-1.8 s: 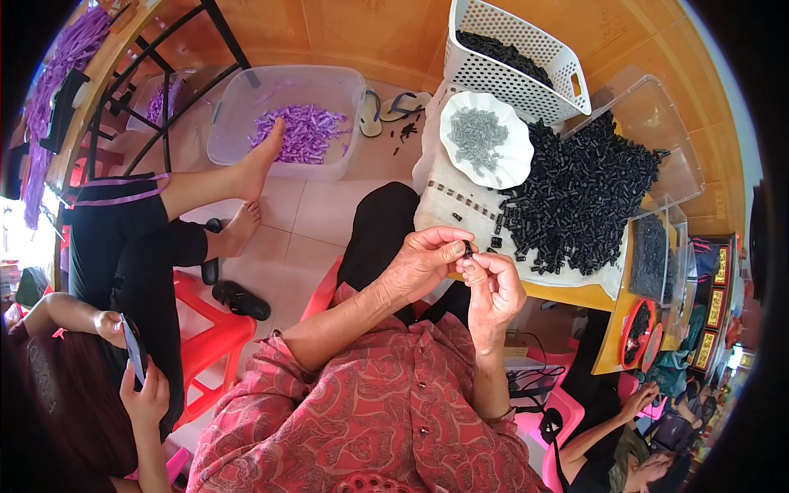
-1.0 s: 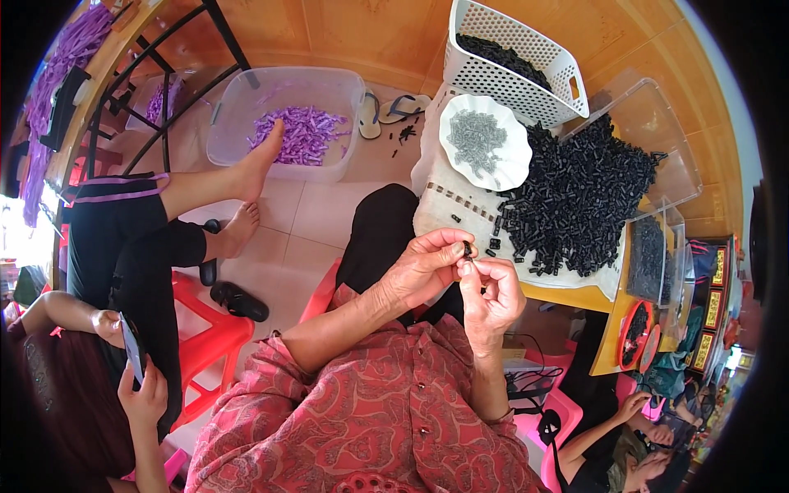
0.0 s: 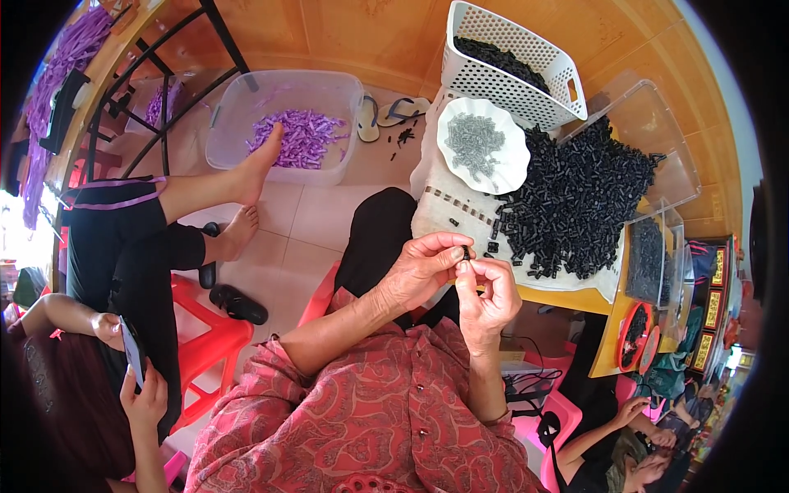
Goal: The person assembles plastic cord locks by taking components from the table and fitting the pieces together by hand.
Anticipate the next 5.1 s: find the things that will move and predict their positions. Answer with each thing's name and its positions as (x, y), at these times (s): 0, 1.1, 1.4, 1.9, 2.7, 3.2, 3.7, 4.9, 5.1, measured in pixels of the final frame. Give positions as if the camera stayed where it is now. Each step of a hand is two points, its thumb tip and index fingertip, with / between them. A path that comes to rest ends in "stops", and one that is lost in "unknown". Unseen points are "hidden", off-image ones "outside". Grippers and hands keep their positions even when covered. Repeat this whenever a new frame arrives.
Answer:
black plastic cord lock body: (466, 253) (467, 261) (469, 262) (476, 263) (474, 265) (470, 262) (465, 260) (468, 268) (469, 270)
left hand: (454, 252)/(466, 242) (460, 258)/(472, 232) (461, 259)/(473, 236) (465, 281)/(480, 245) (463, 279)/(476, 251) (461, 258)/(476, 241) (455, 253)/(465, 248) (461, 261)/(472, 266) (462, 259)/(475, 265)
right hand: (463, 266)/(475, 266) (465, 269)/(480, 247) (462, 271)/(479, 253) (468, 275)/(488, 257) (468, 273)/(487, 266) (468, 271)/(484, 259) (461, 267)/(473, 266) (469, 275)/(461, 292) (475, 274)/(459, 290)

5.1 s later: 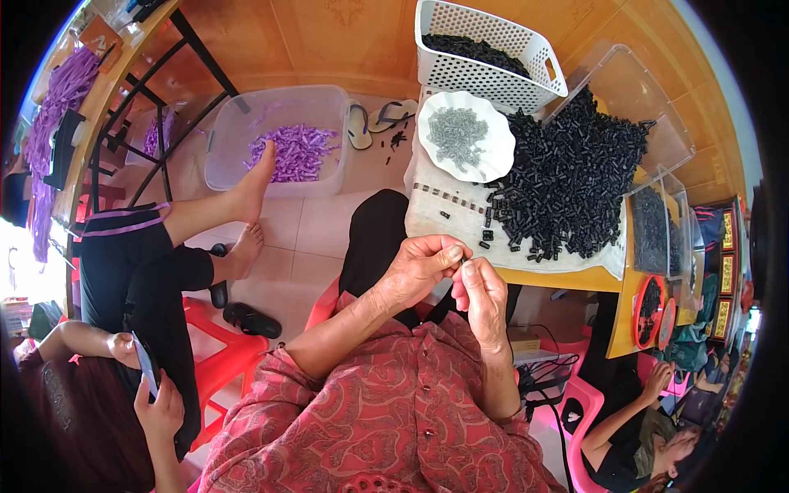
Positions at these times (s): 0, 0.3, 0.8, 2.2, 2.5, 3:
right hand: (470, 263)/(457, 281) (464, 263)/(462, 270) (465, 266)/(462, 277) (468, 266)/(478, 262) (466, 266)/(475, 263) (461, 267)/(471, 266)

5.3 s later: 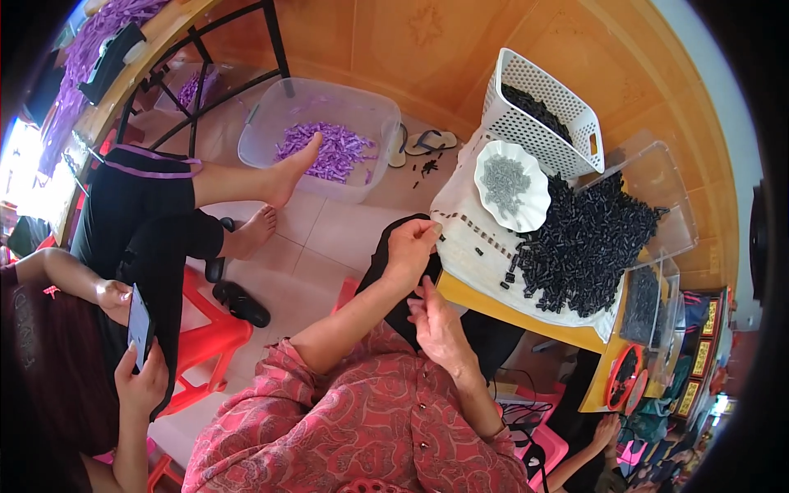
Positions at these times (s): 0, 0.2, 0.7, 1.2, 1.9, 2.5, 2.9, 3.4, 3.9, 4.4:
black plastic cord lock body: (441, 237) (446, 238) (451, 234) (449, 233) (448, 233) (448, 232) (447, 231) (445, 230) (442, 231) (423, 206)
right hand: (416, 308)/(422, 278) (405, 293)/(425, 255) (404, 256)/(417, 241) (412, 246)/(424, 235) (413, 244)/(426, 233) (404, 242)/(424, 226) (399, 248)/(424, 233) (413, 247)/(431, 235) (421, 254)/(435, 240) (415, 255)/(421, 241)

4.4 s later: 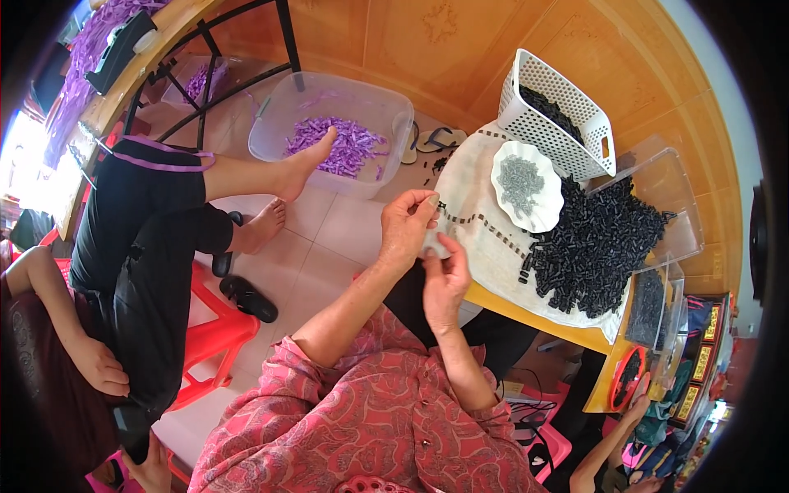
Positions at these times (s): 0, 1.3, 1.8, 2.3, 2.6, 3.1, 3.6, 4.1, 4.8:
black plastic cord lock body: (441, 205) (467, 225) (465, 226) hidden hidden hidden hidden hidden (468, 229)
left hand: (437, 200)/(438, 198) (458, 224)/(464, 221) (456, 225)/(462, 221) (459, 229)/(466, 225) (459, 231)/(466, 226) (457, 229)/(461, 227) (457, 227)/(460, 229) (454, 221)/(459, 233) (460, 225)/(464, 223)
right hand: (432, 254)/(439, 239) (472, 237)/(487, 228) (469, 231)/(459, 244) (471, 231)/(454, 248) (473, 231)/(456, 247) (471, 228)/(452, 247) (468, 232)/(459, 245) (456, 241)/(463, 253) (470, 234)/(456, 244)

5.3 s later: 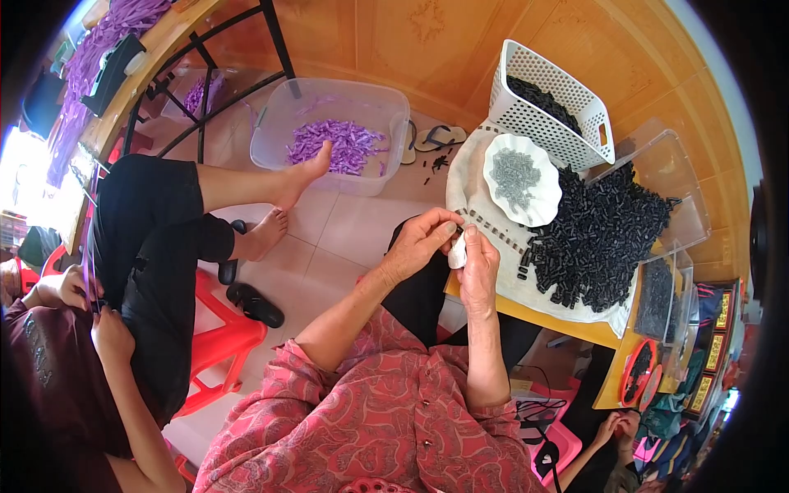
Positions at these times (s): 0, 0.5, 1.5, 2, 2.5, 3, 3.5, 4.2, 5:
black plastic cord lock body: (460, 229) hidden hidden (457, 230) (453, 226) (449, 222) (445, 218) (463, 232) (460, 232)
left hand: (451, 222)/(460, 223) (445, 216)/(448, 220) (448, 223)/(456, 227) (444, 219)/(456, 223) (451, 227)/(458, 227) (450, 227)/(454, 230) (437, 214)/(443, 217) (456, 230)/(463, 231) (449, 223)/(462, 222)
right hand: (473, 226)/(455, 242) (448, 235)/(450, 246) (461, 229)/(453, 245) (470, 229)/(456, 242) (466, 225)/(458, 241) (465, 227)/(459, 243) (467, 230)/(463, 245) (467, 240)/(471, 226) (474, 244)/(472, 234)

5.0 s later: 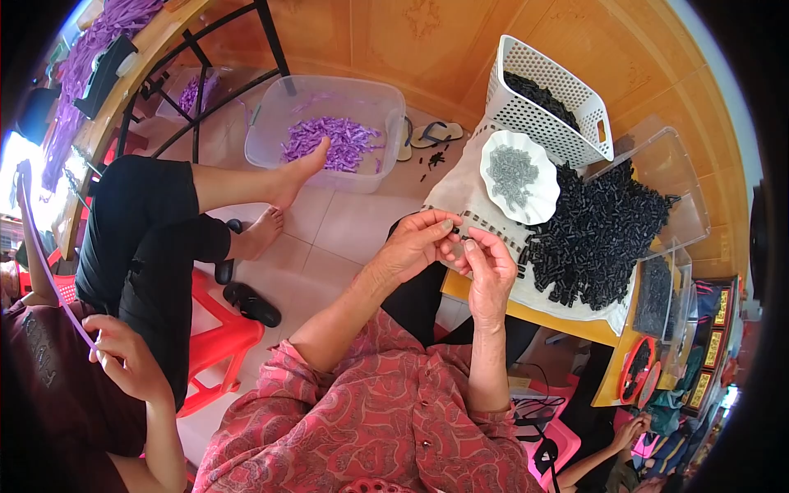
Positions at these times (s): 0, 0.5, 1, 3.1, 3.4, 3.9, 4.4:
black plastic cord lock body: (456, 230) (439, 217) (438, 216) (477, 247) (482, 251) stops
small black cord lock plunger: (465, 238) (453, 238) (449, 239) (493, 253) (492, 255) stops
left hand: (445, 222)/(458, 220) (431, 211)/(442, 211) (430, 211)/(441, 211) (467, 249)/(479, 237) (471, 248)/(484, 240) (472, 248)/(485, 244) (476, 252)/(488, 249)
right hand: (471, 242)/(469, 233) (458, 244)/(456, 237) (454, 245)/(452, 238) (493, 263)/(498, 250) (493, 265)/(497, 257) stops

